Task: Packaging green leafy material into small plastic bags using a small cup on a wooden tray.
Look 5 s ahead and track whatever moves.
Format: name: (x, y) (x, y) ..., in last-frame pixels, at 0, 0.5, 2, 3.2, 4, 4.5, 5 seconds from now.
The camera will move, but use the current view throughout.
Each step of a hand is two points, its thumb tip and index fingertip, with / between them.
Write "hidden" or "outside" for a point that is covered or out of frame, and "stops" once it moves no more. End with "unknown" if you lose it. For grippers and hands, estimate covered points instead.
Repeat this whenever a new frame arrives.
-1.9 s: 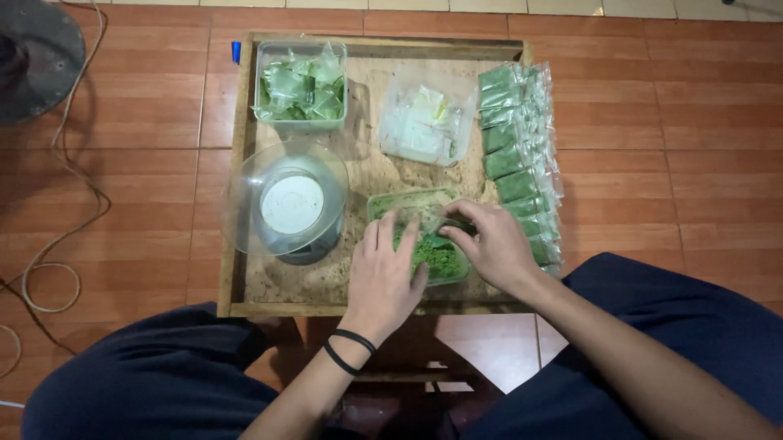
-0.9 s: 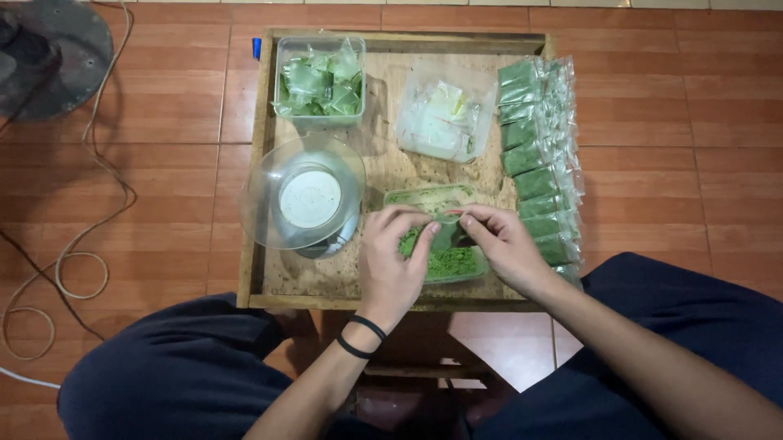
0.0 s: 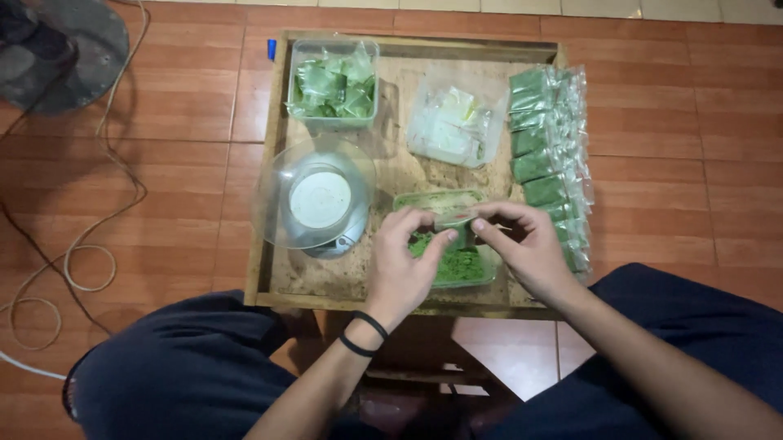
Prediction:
small plastic bag filled with green powder: (454, 229) (457, 242) (458, 228) (467, 219) (465, 226) (469, 230) (468, 238)
left hand: (457, 235)/(440, 230) (464, 253)/(454, 241) (467, 252)/(449, 255) (456, 242)/(445, 235) (466, 248)/(450, 226) (468, 247)/(450, 236) (449, 234)/(449, 240)
right hand: (473, 223)/(467, 218) (482, 246)/(479, 241) (458, 240)/(469, 235) (466, 245)/(480, 244) (470, 240)/(469, 227) (473, 237)/(470, 226) (468, 243)/(471, 225)

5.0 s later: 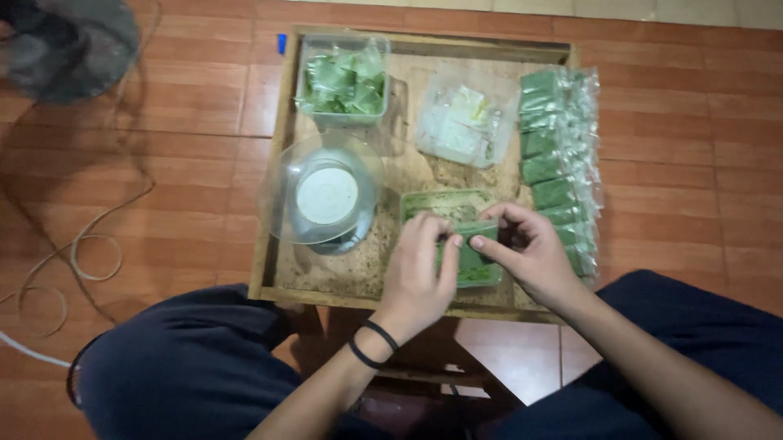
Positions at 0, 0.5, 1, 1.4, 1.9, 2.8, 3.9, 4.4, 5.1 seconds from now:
small plastic bag filled with green powder: (473, 240) (468, 232) (468, 232) (469, 224) (480, 227) (477, 223) (474, 237) (481, 227) (486, 226)
left hand: (454, 235)/(454, 241) (454, 225)/(450, 228) (453, 228)/(452, 239) (465, 241)/(454, 247) (463, 247)/(456, 242) (460, 246)/(448, 242) (474, 263)/(464, 253) (464, 254)/(452, 245) (473, 258)/(458, 249)
right hand: (473, 245)/(477, 226) (478, 230)/(479, 215) (473, 238)/(469, 223) (476, 236)/(476, 223) (480, 238)/(475, 220) (473, 251)/(475, 229) (468, 252)/(468, 236) (472, 251)/(472, 223) (481, 235)/(480, 220)

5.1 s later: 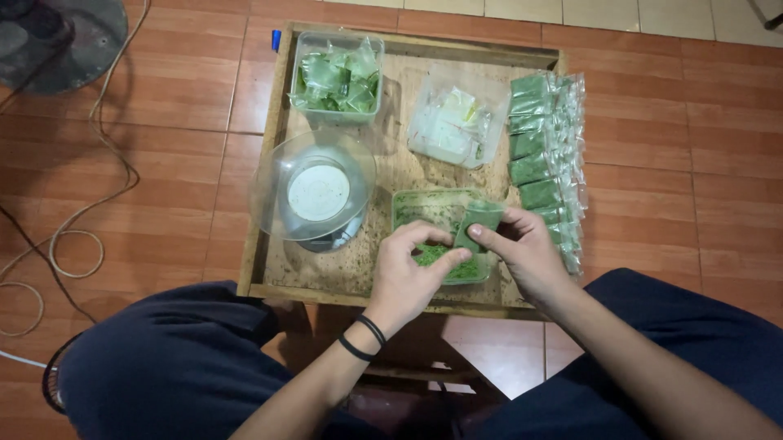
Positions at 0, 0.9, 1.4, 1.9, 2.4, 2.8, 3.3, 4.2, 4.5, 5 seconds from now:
small plastic bag filled with green powder: (478, 225) (469, 229) (463, 232) (462, 235) (455, 235) (456, 245) (453, 246) stops
left hand: (466, 255)/(451, 247) (452, 238)/(449, 238) (456, 240)/(447, 235) (460, 244)/(450, 233) (450, 236)/(448, 231) (456, 244)/(448, 239) (446, 240)/(440, 237) (452, 244)/(438, 242) (451, 246)/(447, 244) (451, 249)/(443, 248)
right hand: (474, 233)/(473, 219) (465, 246)/(468, 236) (467, 241)/(472, 237) (467, 245)/(469, 238) (466, 237)/(468, 233) (459, 242)/(465, 236) (458, 241)/(461, 235) (460, 239)/(462, 234) (459, 243)/(462, 241) (459, 246)/(460, 242)

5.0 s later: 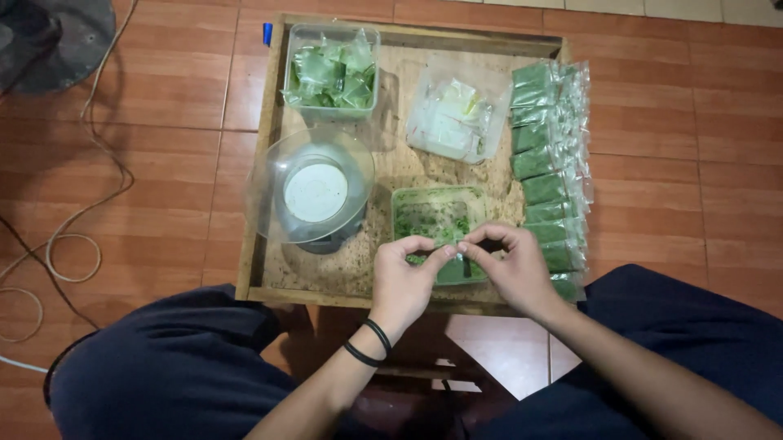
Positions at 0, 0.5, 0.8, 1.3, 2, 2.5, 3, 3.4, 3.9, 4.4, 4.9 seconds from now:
small plastic bag filled with green powder: (453, 254) (457, 250) (458, 249) (459, 245) (465, 242) (459, 242) (456, 235) (446, 247) (502, 237) (553, 179) hidden
left hand: (451, 252)/(443, 250) (458, 251)/(449, 251) (460, 252)/(444, 252) (463, 248)/(451, 243) (448, 248)/(445, 243) (451, 246)/(442, 244) (462, 251)/(442, 233) (456, 255)/(445, 248) (432, 249)/(428, 248) (452, 282)/(448, 270) (445, 278)/(445, 263)
right hand: (459, 249)/(460, 244) (466, 246)/(467, 240) (471, 241)/(467, 234) (466, 239)/(462, 234) (477, 236)/(474, 224) (469, 239)/(469, 231) (470, 235)/(468, 222) (455, 249)/(454, 240) (518, 229)/(521, 220) (572, 173)/(575, 169) (469, 112)/(466, 98)

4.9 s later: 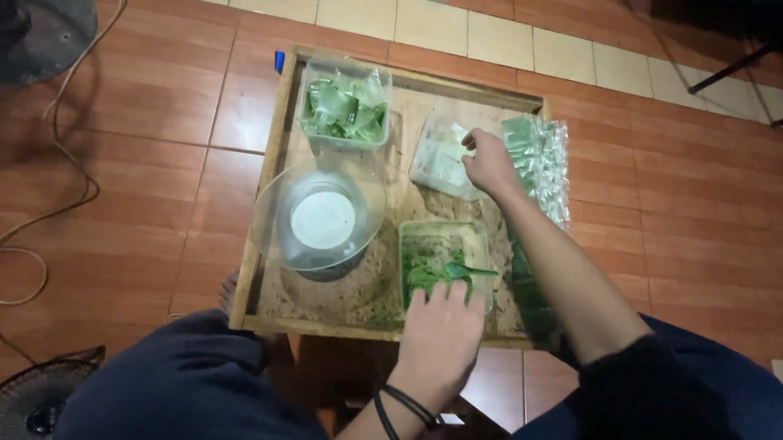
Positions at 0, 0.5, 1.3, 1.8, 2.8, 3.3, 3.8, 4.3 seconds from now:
small empty clear plastic bag: hidden hidden hidden hidden hidden (452, 158) (462, 140) (487, 183)
left hand: (470, 319)/(468, 305) (465, 320)/(461, 313) (456, 322)/(453, 313) (462, 329)/(463, 318) (461, 317)/(456, 309) (461, 321)/(457, 309) (456, 309)/(451, 299) (470, 277)/(453, 259)
right hand: (470, 159)/(467, 147) (459, 158)/(463, 146) (452, 160)/(456, 149) (439, 171)/(446, 144) (457, 163)/(456, 133) (449, 159)/(453, 158) (470, 140)/(474, 141) (500, 189)/(495, 170)

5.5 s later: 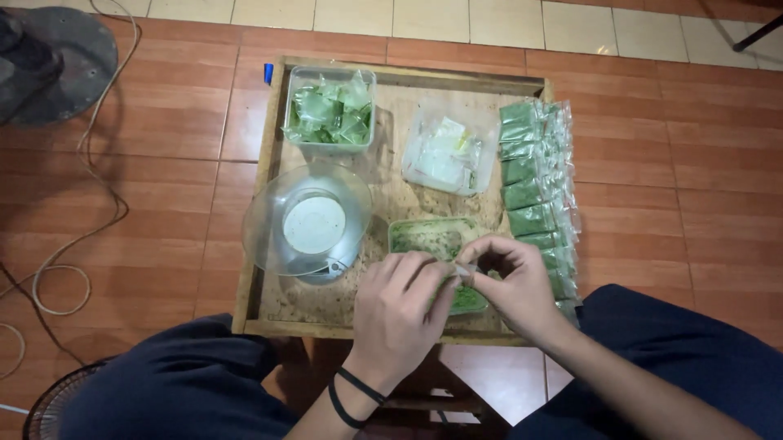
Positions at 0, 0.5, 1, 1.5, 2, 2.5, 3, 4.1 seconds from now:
small empty clear plastic bag: (461, 270) (452, 272) (461, 276) (463, 271) (467, 271) (460, 269) (461, 257) (450, 257)
left hand: (452, 281)/(450, 269) (436, 277)/(444, 264) (451, 278)/(451, 260) (457, 282)/(458, 273) (451, 283)/(455, 266) (441, 278)/(439, 273) (445, 272)/(447, 267) (451, 270)/(445, 274)
right hand: (459, 277)/(461, 266) (450, 282)/(450, 265) (458, 277)/(450, 266) (456, 276)/(454, 262) (461, 280)/(453, 262) (457, 305)/(444, 290) (470, 257)/(446, 248) (469, 268)/(453, 245)

